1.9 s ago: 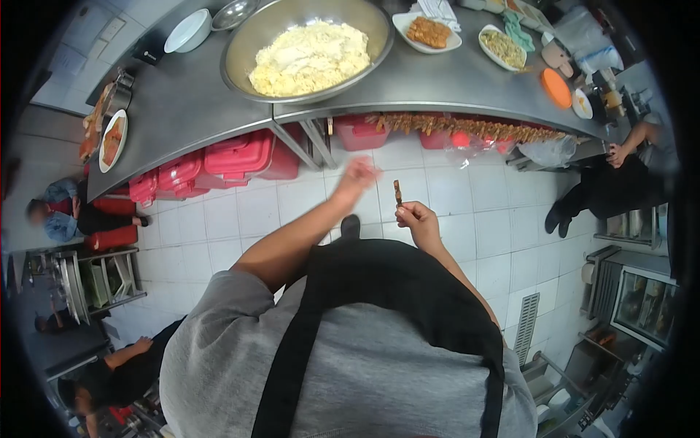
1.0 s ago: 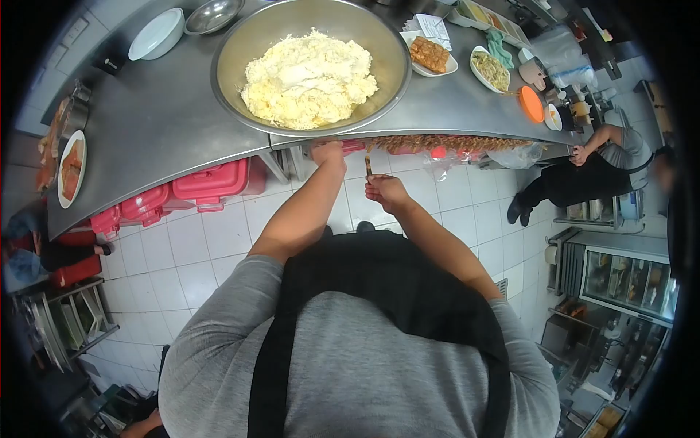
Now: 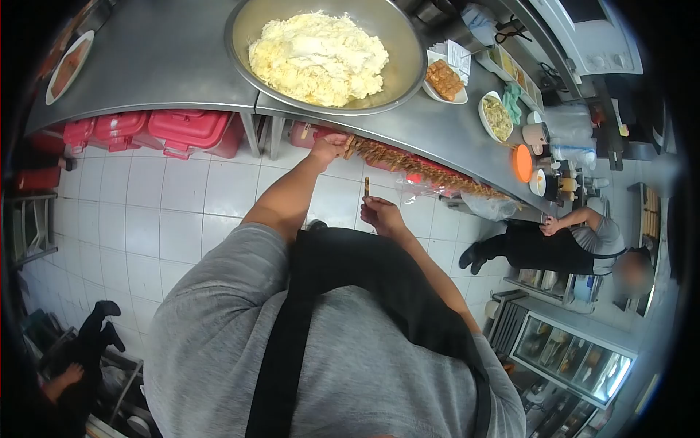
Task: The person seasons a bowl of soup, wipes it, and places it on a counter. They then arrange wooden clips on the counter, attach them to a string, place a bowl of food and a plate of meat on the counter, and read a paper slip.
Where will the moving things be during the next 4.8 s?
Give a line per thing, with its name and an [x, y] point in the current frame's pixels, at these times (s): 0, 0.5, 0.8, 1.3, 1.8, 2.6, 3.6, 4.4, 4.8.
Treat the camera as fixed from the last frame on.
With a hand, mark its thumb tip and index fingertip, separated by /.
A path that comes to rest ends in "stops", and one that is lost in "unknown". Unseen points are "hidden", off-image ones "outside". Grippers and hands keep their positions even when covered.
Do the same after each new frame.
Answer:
single wooden clip: [366, 188] [351, 163] [351, 164] [343, 153] hidden hidden hidden hidden hidden
string of wooden clips: [424, 171] [424, 171] [423, 171] [415, 178] [424, 186] [428, 182] [551, 217] stops
white bowl of stir-fried food: [495, 116] [495, 116] [495, 116] [495, 116] [495, 116] [495, 116] [495, 116] [501, 158] [521, 215]
white plate of fried meat: [444, 80] [444, 80] [444, 80] [444, 80] [444, 80] [444, 80] [444, 80] [444, 80] [474, 114]
left hand: [348, 145]/[348, 140] [350, 134]/[344, 132] [343, 133]/[340, 131] [340, 141]/[337, 139] [321, 136]/[313, 135] [342, 137]/[341, 142] [382, 164]/[384, 160] [434, 89]/[430, 84] [467, 133]/[463, 119]
right hand: [367, 199]/[364, 200] [353, 176]/[352, 176] [350, 164]/[348, 165] [346, 156]/[347, 159] [351, 156]/[353, 148] [354, 157]/[357, 148] [495, 132]/[489, 133] [505, 179]/[502, 174] [525, 234]/[521, 226]

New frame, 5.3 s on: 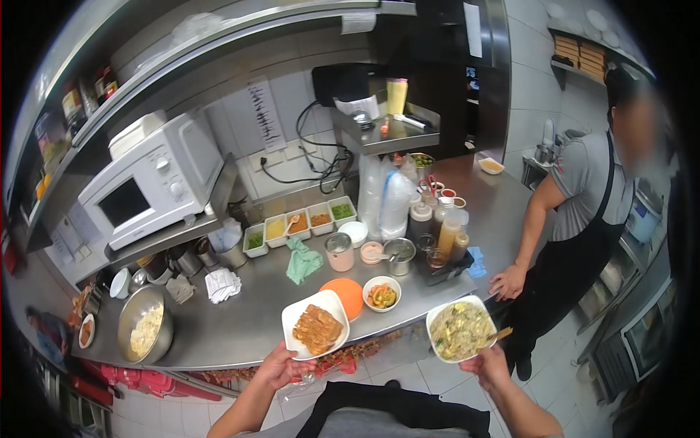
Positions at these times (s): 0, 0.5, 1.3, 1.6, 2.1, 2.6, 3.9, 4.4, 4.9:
white bowl of stir-fried food: [460, 328] [499, 238] [489, 197] [477, 173] stops
white plate of fried meat: [316, 326] [388, 276] [500, 214] [503, 225] [499, 218] [484, 199] [474, 186] stops
white paper order slip: [358, 22] [358, 22] hidden hidden hidden hidden [345, 30] [316, 325] [315, 327]
left hand: [295, 352]/[300, 338] [368, 294]/[370, 282] [498, 217]/[489, 211] [504, 229]/[493, 225] [499, 221]/[484, 226] [495, 218]/[491, 219] [360, 339]/[366, 341] [323, 359]/[329, 358] [312, 345]/[305, 336]
right hand: [479, 349]/[475, 340] [511, 253]/[503, 252] [498, 206]/[494, 208] [520, 212]/[512, 217] [516, 219]/[512, 219] [500, 199]/[495, 199] [355, 27]/[350, 22] [323, 321]/[308, 317] [327, 326]/[311, 321]

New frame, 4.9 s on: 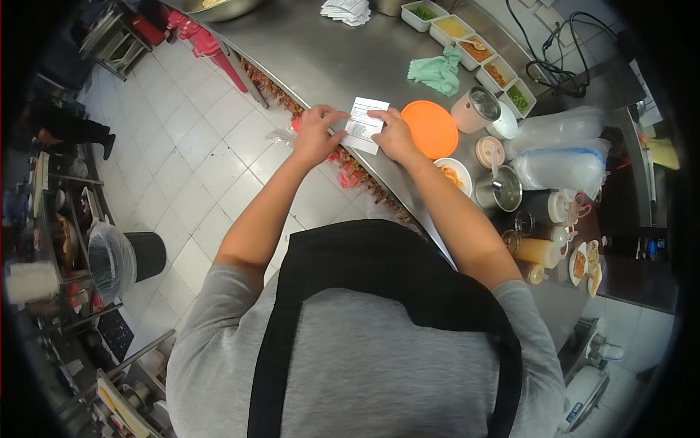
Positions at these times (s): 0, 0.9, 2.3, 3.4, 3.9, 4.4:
left hand: [340, 133]/[346, 118] [340, 133]/[344, 121] [360, 99]/[356, 93] [359, 100]/[357, 93] [361, 103]/[360, 95] [506, 341]/[504, 340]

